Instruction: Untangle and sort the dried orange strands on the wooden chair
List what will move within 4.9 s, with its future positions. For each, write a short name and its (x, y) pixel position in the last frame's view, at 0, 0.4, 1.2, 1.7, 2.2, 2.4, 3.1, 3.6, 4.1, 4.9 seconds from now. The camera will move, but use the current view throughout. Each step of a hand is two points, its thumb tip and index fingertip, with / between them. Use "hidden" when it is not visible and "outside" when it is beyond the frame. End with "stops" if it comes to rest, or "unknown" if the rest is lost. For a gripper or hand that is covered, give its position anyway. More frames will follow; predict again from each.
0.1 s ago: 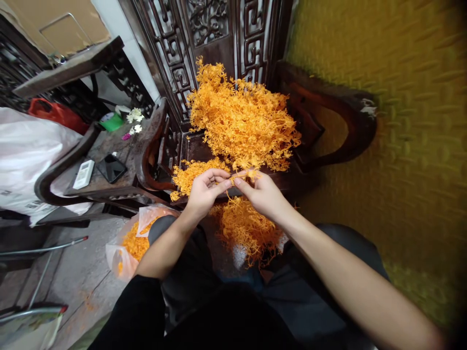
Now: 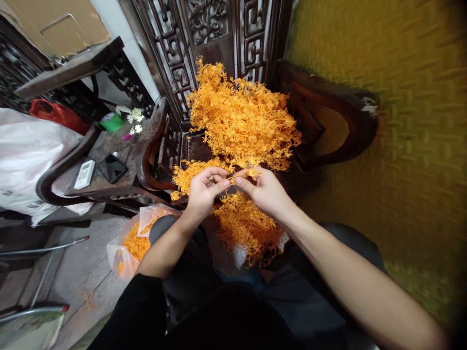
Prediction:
tangled sprig of orange strands: (233, 181) (202, 173) (238, 182) (234, 175) (209, 169) (229, 176) (221, 185) (234, 186) (234, 185) (230, 196)
left hand: (234, 182)/(226, 174) (199, 164)/(195, 158) (229, 183)/(230, 175) (225, 171)/(229, 172) (210, 164)/(208, 173) (220, 172)/(215, 182) (218, 174)/(215, 183) (228, 182)/(225, 190) (230, 182)/(225, 190) (231, 177)/(228, 185)
right hand: (233, 179)/(232, 179) (259, 166)/(262, 165) (266, 175)/(259, 180) (261, 178)/(255, 163) (243, 178)/(250, 189) (251, 170)/(247, 177) (279, 150)/(289, 162) (253, 174)/(247, 179) (254, 165)/(256, 176) (293, 140)/(290, 152)

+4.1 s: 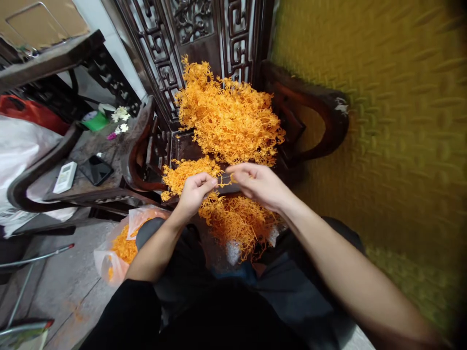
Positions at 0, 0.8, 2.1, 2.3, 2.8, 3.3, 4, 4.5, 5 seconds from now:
tangled sprig of orange strands: (222, 182) (219, 193) (226, 190) (227, 185) (227, 182) (210, 187) (226, 182) (221, 179) (224, 182)
left hand: (218, 179)/(215, 188) (220, 175)/(216, 182) (234, 196)/(230, 198) (230, 193)/(237, 187) (224, 181)/(217, 179) (209, 174)/(201, 173) (226, 185)/(225, 187) (197, 156)/(208, 166) (209, 170)/(196, 150)
right hand: (240, 162)/(243, 172) (276, 137)/(274, 148) (270, 137)/(274, 153) (257, 149)/(260, 156) (225, 188)/(222, 178) (270, 139)/(272, 152) (228, 170)/(233, 181) (243, 155)/(248, 168) (237, 175)/(236, 178)

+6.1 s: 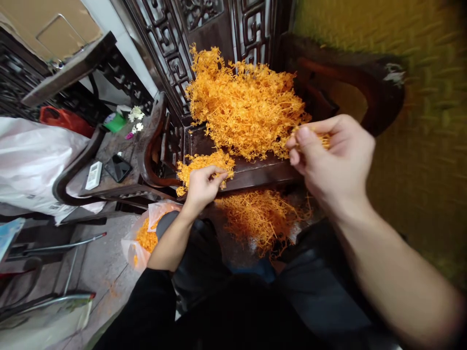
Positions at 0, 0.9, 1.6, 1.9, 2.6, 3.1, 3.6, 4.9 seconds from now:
tangled sprig of orange strands: (220, 177) (235, 180) (232, 180) (229, 178) (238, 179) (231, 171) (235, 187) (234, 176)
left hand: (231, 176)/(229, 177) (236, 170)/(229, 171) (233, 170)/(226, 166) (220, 159)/(225, 156) (240, 182)/(234, 181) (230, 167)/(227, 158) (244, 182)/(243, 183) (241, 186)/(241, 153)
right hand: (285, 140)/(286, 146) (289, 141)/(280, 153) (234, 186)/(237, 191) (240, 187)/(233, 188) (261, 160)/(259, 171) (238, 185)/(229, 174) (284, 140)/(284, 151) (236, 179)/(232, 169)

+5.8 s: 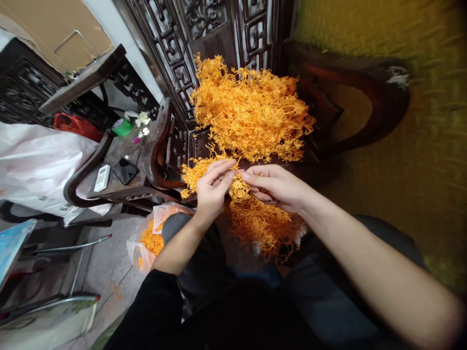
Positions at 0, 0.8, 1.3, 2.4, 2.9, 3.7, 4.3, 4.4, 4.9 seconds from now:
tangled sprig of orange strands: (238, 184) (236, 181) (208, 163) (186, 152) (222, 200) (238, 185) (232, 188) stops
left hand: (236, 174)/(236, 162) (233, 168)/(228, 162) (202, 174)/(192, 174) (176, 159)/(184, 163) (198, 217)/(203, 218) (247, 183)/(240, 180) (241, 187)/(237, 193) (244, 188)/(239, 191) (233, 179)/(232, 180)
right hand: (239, 173)/(256, 187) (240, 178)/(242, 187) (270, 170)/(273, 161) (231, 194)/(225, 187) (222, 181)/(229, 190) (245, 163)/(250, 174) (253, 164)/(247, 165) (236, 184)/(231, 179) (263, 155)/(258, 160)

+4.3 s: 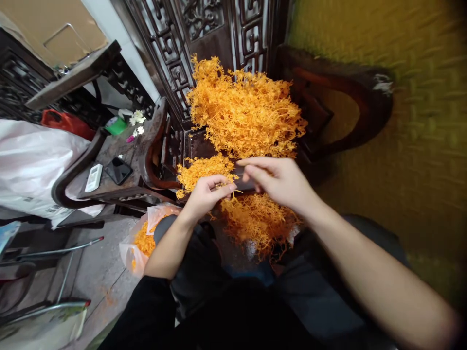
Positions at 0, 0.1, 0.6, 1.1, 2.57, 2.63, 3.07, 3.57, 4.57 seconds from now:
tangled sprig of orange strands: (229, 188) (231, 185) (231, 188) (235, 173) (236, 180) (236, 179) (233, 181) (220, 186) (239, 186)
left hand: (237, 188)/(233, 193) (241, 189)/(236, 191) (230, 180)/(228, 180) (234, 181)/(232, 166) (233, 173)/(232, 174) (233, 174)/(231, 174) (238, 182)/(231, 181) (223, 176)/(215, 178) (245, 187)/(236, 177)
right hand: (250, 164)/(243, 165) (232, 184)/(228, 179) (260, 156)/(254, 161) (231, 188)/(228, 179) (231, 186)/(232, 181) (237, 182)/(233, 181) (239, 178)/(232, 180) (298, 131)/(293, 138) (239, 169)/(237, 173)

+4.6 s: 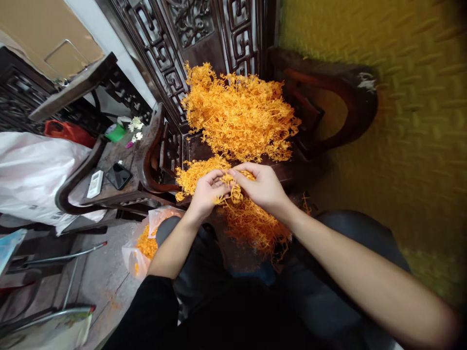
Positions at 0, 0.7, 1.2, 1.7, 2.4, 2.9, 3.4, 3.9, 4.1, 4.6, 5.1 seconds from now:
tangled sprig of orange strands: (232, 187) (227, 186) (230, 189) (215, 182) (219, 189) (223, 186) (224, 181) (222, 179) (221, 179) (218, 188) (217, 190)
left hand: (238, 188)/(230, 179) (223, 179)/(222, 179) (227, 189)/(229, 188) (211, 176)/(210, 176) (216, 171)/(209, 171) (213, 170)/(204, 169) (229, 184)/(225, 169) (225, 186)/(221, 169) (228, 186)/(222, 170) (218, 183)/(202, 160) (222, 185)/(207, 160)
right hand: (231, 170)/(230, 175) (258, 156)/(256, 153) (242, 182)/(242, 182) (263, 166)/(261, 162) (222, 198)/(232, 203) (235, 187)/(240, 190) (226, 184)/(227, 186) (225, 181)/(223, 172) (224, 181)/(223, 184) (274, 149)/(267, 141) (222, 188)/(222, 187)

